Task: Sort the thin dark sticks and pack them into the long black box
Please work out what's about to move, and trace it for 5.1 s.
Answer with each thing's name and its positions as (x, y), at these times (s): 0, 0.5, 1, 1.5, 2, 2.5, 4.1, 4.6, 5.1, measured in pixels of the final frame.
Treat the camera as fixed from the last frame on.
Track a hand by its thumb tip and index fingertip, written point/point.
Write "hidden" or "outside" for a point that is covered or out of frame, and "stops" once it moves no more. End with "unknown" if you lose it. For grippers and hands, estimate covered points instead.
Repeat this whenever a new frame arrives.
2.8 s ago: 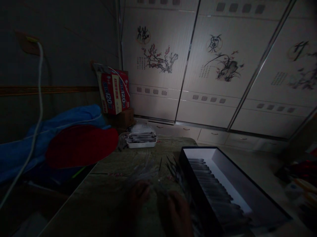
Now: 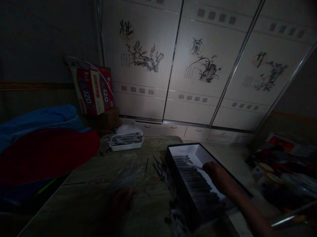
clear plastic tube: (199, 169) (185, 162) hidden hidden hidden hidden hidden hidden hidden
clear plastic tube: hidden hidden hidden hidden (129, 180) (138, 187) (115, 183) (113, 183) (126, 182)
right hand: (207, 169)/(203, 171) (189, 168)/(189, 166) (194, 159)/(191, 157) (146, 187)/(141, 185) (143, 180)/(138, 179) (152, 185)/(146, 175) unknown

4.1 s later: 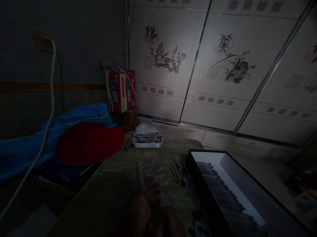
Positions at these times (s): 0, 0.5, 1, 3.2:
clear plastic tube: (141, 178) (139, 177) (151, 179) (147, 184)

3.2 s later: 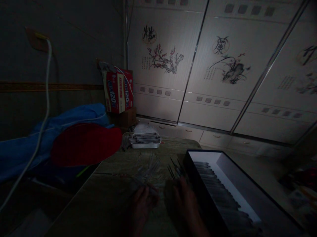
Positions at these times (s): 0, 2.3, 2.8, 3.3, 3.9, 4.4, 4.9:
clear plastic tube: (145, 185) (153, 193) (153, 193) (154, 193) (152, 191) (207, 166) (203, 165)
right hand: (175, 187)/(173, 182) (167, 213)/(163, 203) (164, 213)/(162, 205) (163, 211)/(162, 205) (162, 209)/(163, 199) (218, 171)/(214, 170) (215, 168)/(212, 171)

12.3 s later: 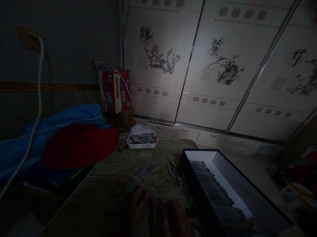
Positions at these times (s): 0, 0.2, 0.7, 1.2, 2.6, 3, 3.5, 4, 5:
clear plastic tube: (147, 192) (148, 194) (140, 190) hidden (141, 189) (147, 192) (148, 193) stops
left hand: (149, 194)/(147, 191) (155, 201)/(154, 198) (147, 192)/(144, 190) unknown
right hand: (164, 207)/(164, 206) (164, 204)/(167, 197) (176, 181)/(179, 173) (161, 192)/(164, 179) (166, 188)/(162, 189) (161, 200)/(160, 196) (161, 200)/(160, 197) (162, 199)/(160, 203) (163, 209)/(160, 202)

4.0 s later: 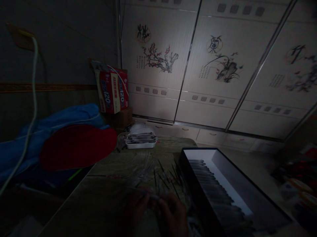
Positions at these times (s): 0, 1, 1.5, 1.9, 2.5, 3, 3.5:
clear plastic tube: (148, 194) (148, 194) (148, 195) (148, 196) (184, 179) (179, 179) (168, 183)
left hand: (152, 195)/(148, 195) (152, 196)/(150, 196) (152, 196)/(150, 196) (152, 195)/(152, 198) (157, 204)/(158, 202) (160, 193)/(162, 180) (150, 191)/(152, 187)
right hand: (161, 199)/(159, 203) (162, 209)/(159, 202) (161, 208)/(159, 201) (162, 211)/(160, 204) (184, 196)/(179, 191) (182, 192)/(178, 190) (174, 203)/(171, 195)

